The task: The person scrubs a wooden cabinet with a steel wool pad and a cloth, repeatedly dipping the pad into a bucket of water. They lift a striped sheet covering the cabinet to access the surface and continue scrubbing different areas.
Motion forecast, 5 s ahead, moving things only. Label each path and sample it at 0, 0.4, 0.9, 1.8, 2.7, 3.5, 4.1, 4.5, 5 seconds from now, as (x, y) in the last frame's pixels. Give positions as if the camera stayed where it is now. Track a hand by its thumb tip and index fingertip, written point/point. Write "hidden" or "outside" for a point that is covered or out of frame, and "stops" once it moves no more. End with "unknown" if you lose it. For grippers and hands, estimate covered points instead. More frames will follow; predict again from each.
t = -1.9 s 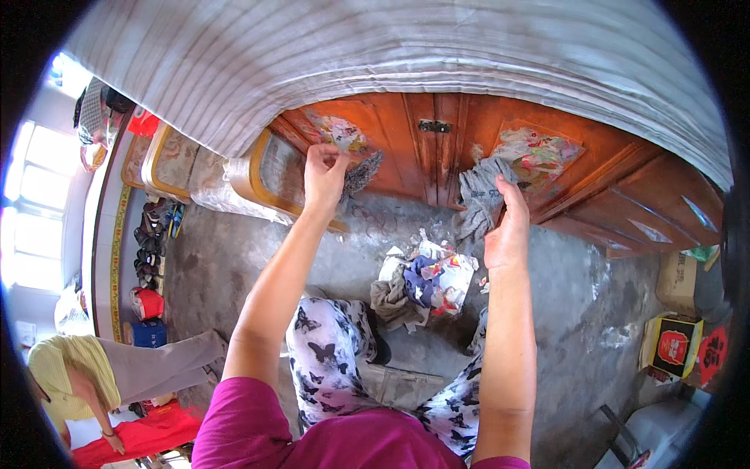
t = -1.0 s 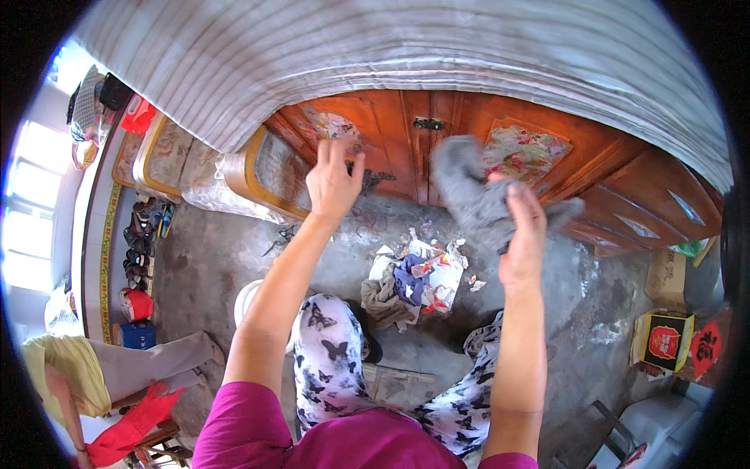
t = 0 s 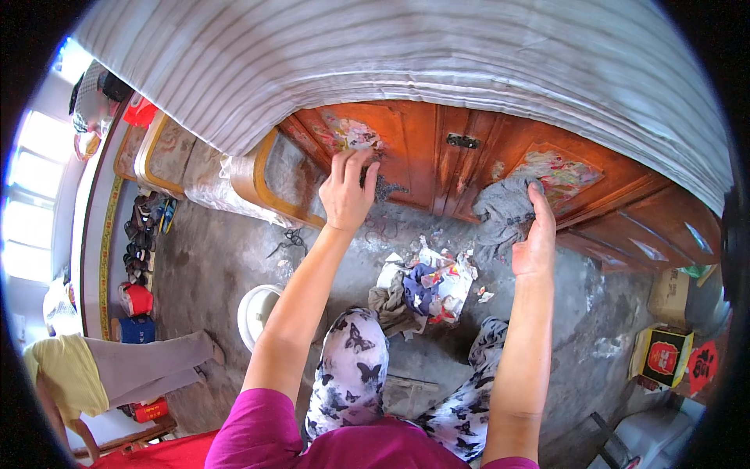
steel wool pad: (382, 185) (378, 184) (361, 163) (365, 162) (362, 166) (355, 174) (354, 158) (354, 191) (362, 179)
left hand: (375, 163)/(369, 152) (374, 159)/(364, 159) (347, 149)/(330, 142) (344, 142)/(329, 134) (341, 143)/(333, 144) (335, 150)/(327, 145) (324, 140)/(316, 142) (333, 164)/(324, 157) (343, 152)/(330, 153)

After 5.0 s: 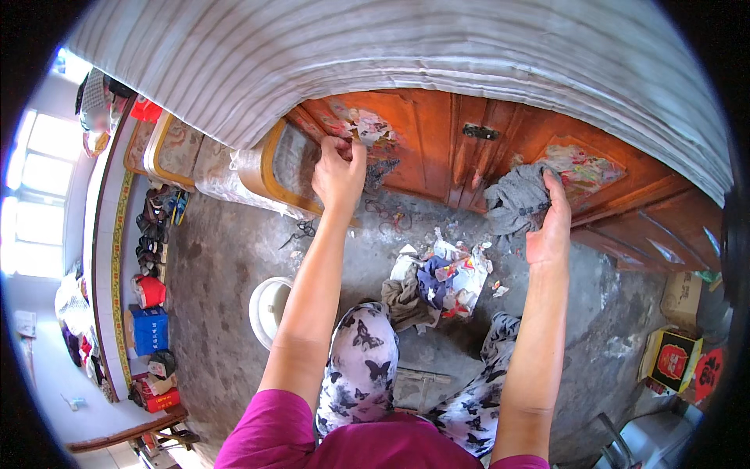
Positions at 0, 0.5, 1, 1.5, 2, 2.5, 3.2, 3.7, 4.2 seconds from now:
steel wool pad: (376, 172) (378, 159) (371, 162) (370, 165) (375, 158) (373, 168) (370, 185) (366, 164) (361, 158)
left hand: (356, 145)/(342, 146) (355, 138)/(345, 142) (349, 140)/(342, 143) (347, 141)/(341, 146) (349, 136)/(344, 139) (350, 141)/(344, 143) (354, 153)/(341, 144) (342, 139)/(326, 137) (335, 140)/(327, 141)

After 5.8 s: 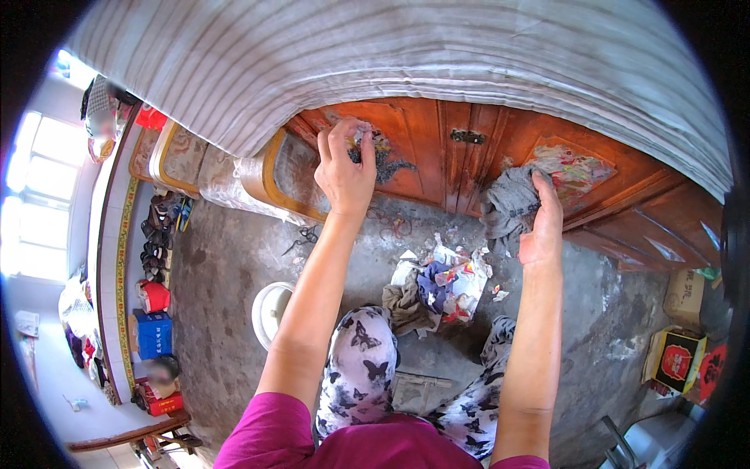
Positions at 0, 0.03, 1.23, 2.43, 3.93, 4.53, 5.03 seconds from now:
steel wool pad: (382, 162) (382, 162) (390, 129) (386, 168) (406, 164) (407, 159) (428, 194)
left hand: (368, 136)/(351, 122) (367, 136)/(352, 123) (388, 145)/(379, 135) (376, 176)/(378, 163) (389, 174)/(393, 160) (393, 168)/(393, 157) (408, 195)/(416, 187)

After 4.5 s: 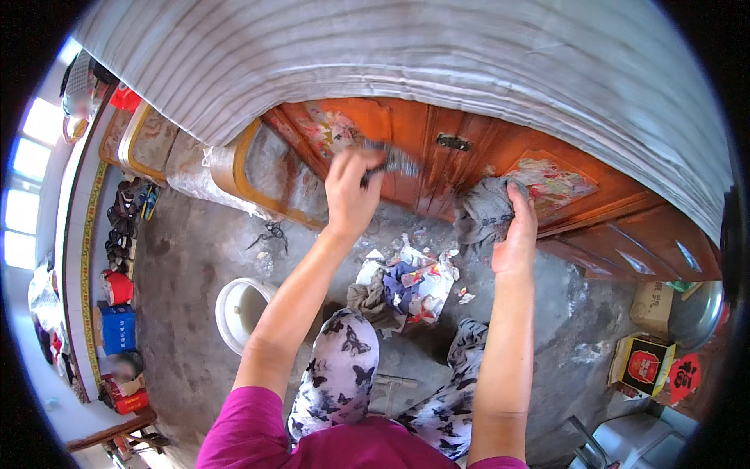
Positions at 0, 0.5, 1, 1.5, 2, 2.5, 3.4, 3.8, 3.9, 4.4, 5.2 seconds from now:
steel wool pad: (391, 162) (406, 197) (370, 204) (409, 165) (396, 117) (385, 129) (391, 218) (398, 267) (387, 255) (455, 232) (455, 207)
grey cloth: (484, 212) (481, 211) (478, 210) (484, 210) (481, 209) (484, 210) (469, 185) (390, 221) (370, 214) (371, 217) (397, 176)
left hand: (376, 170)/(378, 159) (386, 197)/(395, 189) (365, 199)/(372, 190) (385, 171)/(398, 166) (388, 141)/(382, 125) (380, 145)/(376, 125) (387, 201)/(402, 197) (399, 214)/(408, 225) (383, 210)/(396, 215) (364, 207)/(374, 203) (400, 190)/(387, 155)
right hand: (513, 187)/(512, 183) (512, 182)/(509, 175) (510, 181)/(508, 176) (510, 183)/(509, 177) (509, 183)/(507, 180) (504, 190)/(504, 182) (452, 194)/(471, 181) (415, 229)/(414, 213) (397, 236)/(411, 213) (457, 224)/(480, 214) (447, 199)/(459, 199)

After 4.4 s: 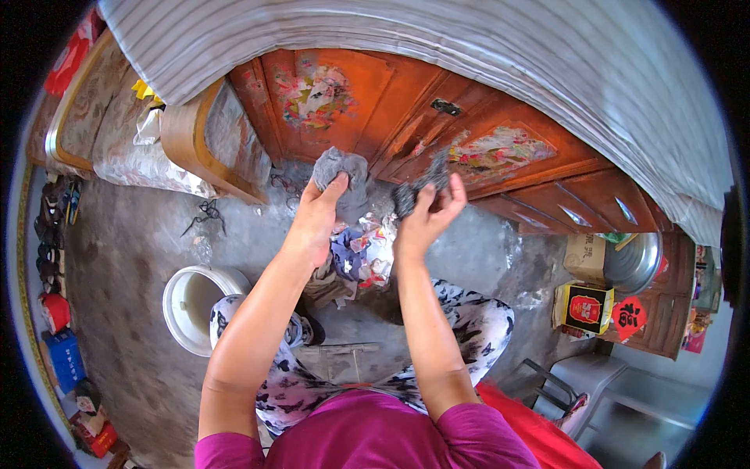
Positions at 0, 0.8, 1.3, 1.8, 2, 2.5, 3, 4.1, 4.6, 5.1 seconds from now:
steel wool pad: (420, 190) (414, 168) (419, 164) (418, 161) (412, 160) (413, 138) (409, 147) (417, 164) (417, 150) (399, 154)
grey cloth: (343, 178) (367, 138) (367, 139) (357, 137) (358, 143) (335, 143) (362, 142) (364, 140) (360, 140) (366, 149)
left hand: (339, 168)/(343, 165) (370, 151)/(356, 118) (371, 155)/(358, 123) (358, 151)/(348, 120) (355, 148)/(343, 119) (338, 142)/(330, 113) (360, 152)/(352, 118) (366, 158)/(359, 121) stops
right hand: (423, 182)/(442, 174) (406, 161)/(417, 160) (416, 151)/(426, 154) (414, 153)/(422, 150) (410, 154)/(422, 151) (407, 147)/(423, 143) (404, 159)/(412, 151) (417, 162)/(426, 158) (419, 151)/(428, 146) (396, 164)/(402, 157)

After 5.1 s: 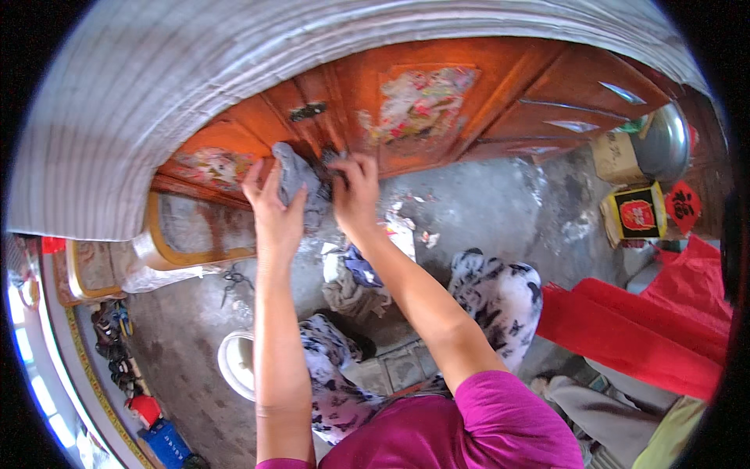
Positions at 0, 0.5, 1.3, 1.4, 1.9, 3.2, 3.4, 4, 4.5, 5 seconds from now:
steel wool pad: (333, 164) (357, 167) (348, 168) (339, 160) (346, 168) (336, 136) (359, 161) (352, 158) (356, 176) (346, 164)
right hand: (336, 174)/(335, 166) (355, 166)/(356, 158) (349, 161)/(349, 151) (344, 160)/(346, 149) (345, 162)/(349, 155) (333, 140)/(337, 129) (355, 164)/(358, 155) (343, 161)/(351, 157) (355, 164)/(359, 167) (347, 157)/(351, 160)

